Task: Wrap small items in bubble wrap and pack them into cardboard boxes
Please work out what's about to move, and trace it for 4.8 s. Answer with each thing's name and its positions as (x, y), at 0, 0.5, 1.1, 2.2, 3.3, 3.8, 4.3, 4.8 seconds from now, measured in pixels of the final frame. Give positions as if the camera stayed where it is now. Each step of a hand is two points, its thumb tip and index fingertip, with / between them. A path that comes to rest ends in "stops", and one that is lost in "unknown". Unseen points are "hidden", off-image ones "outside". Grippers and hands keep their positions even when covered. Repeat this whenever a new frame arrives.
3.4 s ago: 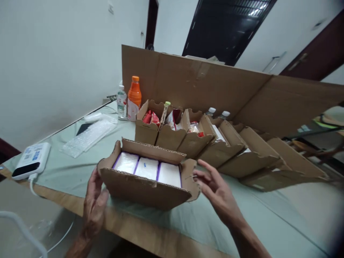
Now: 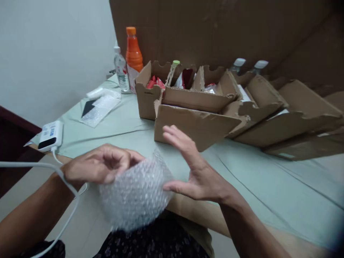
clear bubble wrap sheet: (137, 193) (184, 172) (181, 168) (189, 175) (180, 168) (178, 168) (192, 176) (205, 94)
left hand: (121, 181)/(115, 180) (162, 154)/(163, 152) (170, 169)/(175, 164) (164, 159)/(167, 149) (162, 166)/(167, 167) (155, 164)/(151, 162) (156, 166)/(157, 154) (177, 94)/(171, 103)
right hand: (161, 187)/(159, 137) (208, 179)/(205, 157) (182, 175)/(176, 162) (222, 174)/(217, 167) (194, 178)/(188, 168) (201, 171)/(203, 167) (227, 182)/(226, 163) (255, 100)/(241, 92)

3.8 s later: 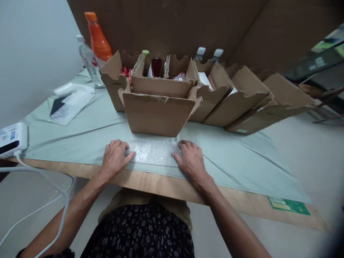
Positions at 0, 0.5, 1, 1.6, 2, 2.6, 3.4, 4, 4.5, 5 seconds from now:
open cardboard box of white and purple packs: (159, 108) (159, 108) (159, 108) (159, 108) (159, 108) (161, 110) (174, 146) (165, 143) (167, 141) (194, 147)
clear bubble wrap sheet: (153, 152) (158, 154) (162, 78) (163, 92) (162, 91) (160, 99) (160, 99) (143, 139) (163, 141) (163, 141)
left hand: (132, 152)/(129, 151) (128, 151)/(128, 140) (133, 78)/(131, 89) (142, 88)/(140, 92) (148, 94)/(148, 98) (144, 116)/(138, 108) (145, 163)/(138, 141) (137, 161)/(126, 138) (133, 162)/(127, 143) (156, 164)/(148, 140)
right hand: (174, 152)/(176, 148) (188, 154)/(186, 139) (200, 80)/(190, 74) (193, 83)/(187, 85) (174, 79)/(182, 99) (179, 123)/(182, 117) (197, 170)/(198, 163) (139, 130)/(135, 139) (225, 156)/(223, 152) (210, 166)/(213, 160)

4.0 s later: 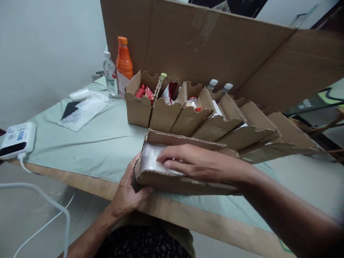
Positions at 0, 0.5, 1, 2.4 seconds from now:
open cardboard box of white and purple packs: (183, 169) (184, 166) (213, 178) (117, 94)
clear bubble wrap sheet: (157, 159) (177, 164) stops
left hand: (150, 183)/(139, 156) (145, 183)/(139, 160) (171, 190)/(162, 161) (121, 118)/(110, 109)
right hand: (168, 159)/(160, 166) (244, 193)/(241, 186) (225, 199)/(225, 191) (124, 139)/(118, 134)

